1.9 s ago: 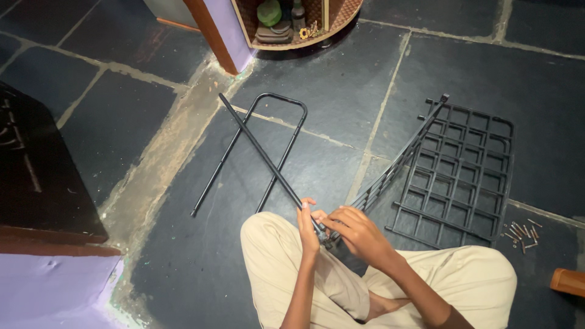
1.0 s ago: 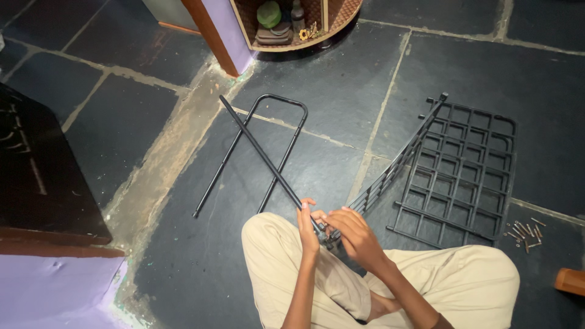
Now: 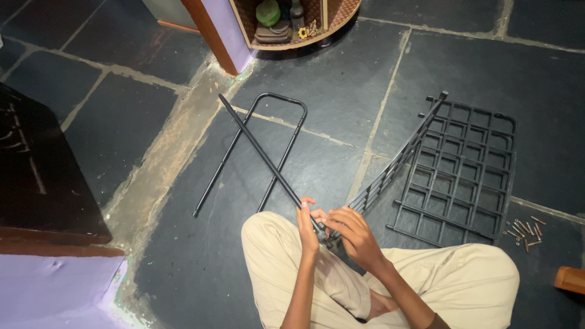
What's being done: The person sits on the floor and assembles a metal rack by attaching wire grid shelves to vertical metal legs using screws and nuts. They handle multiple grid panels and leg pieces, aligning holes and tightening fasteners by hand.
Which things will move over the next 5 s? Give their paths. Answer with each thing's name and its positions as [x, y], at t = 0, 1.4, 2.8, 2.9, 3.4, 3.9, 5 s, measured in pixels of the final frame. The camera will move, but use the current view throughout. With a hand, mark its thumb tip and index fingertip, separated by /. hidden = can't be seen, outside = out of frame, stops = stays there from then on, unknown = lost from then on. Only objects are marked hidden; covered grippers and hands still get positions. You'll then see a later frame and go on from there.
small silver screw: hidden hidden hidden hidden [316, 232] [317, 231] [298, 236]
left hand: [301, 204]/[312, 201] [299, 200]/[309, 198] [301, 229]/[301, 216] [309, 236]/[306, 223] [314, 235]/[312, 231] [313, 234]/[309, 224] [291, 237]/[293, 239]
right hand: [344, 231]/[328, 221] [328, 223]/[323, 212] [327, 229]/[323, 213] [326, 226]/[323, 218] [353, 213]/[348, 208] [333, 235]/[329, 223] [326, 236]/[331, 221]

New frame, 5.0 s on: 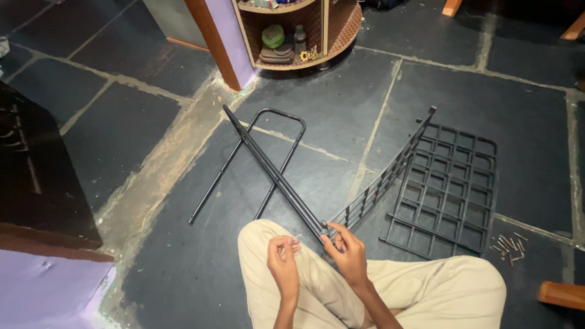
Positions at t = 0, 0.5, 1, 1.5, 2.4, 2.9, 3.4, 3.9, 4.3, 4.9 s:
black U-shaped metal leg frame: [275, 175] [258, 173] stops
black grid shelf panel: [388, 177] [345, 179] stops
small silver screw: [296, 239] [361, 239] [369, 234] [382, 243] [395, 231] [530, 244] hidden hidden hidden hidden
left hand: [289, 239]/[292, 242] [356, 247]/[353, 243] [362, 239]/[361, 237] [373, 245]/[372, 243] [378, 241]/[378, 233] [368, 248]/[369, 241] [367, 248]/[368, 242] [367, 248]/[368, 242] [366, 247]/[367, 242] [355, 238]/[359, 237]
right hand: [323, 239]/[329, 225] [410, 226]/[405, 223] [388, 231]/[386, 225] [394, 247]/[392, 236] [402, 226]/[397, 226] [536, 238]/[537, 241] [519, 235]/[530, 242] [548, 241]/[542, 232] [524, 224]/[520, 220] [521, 212]/[529, 206]

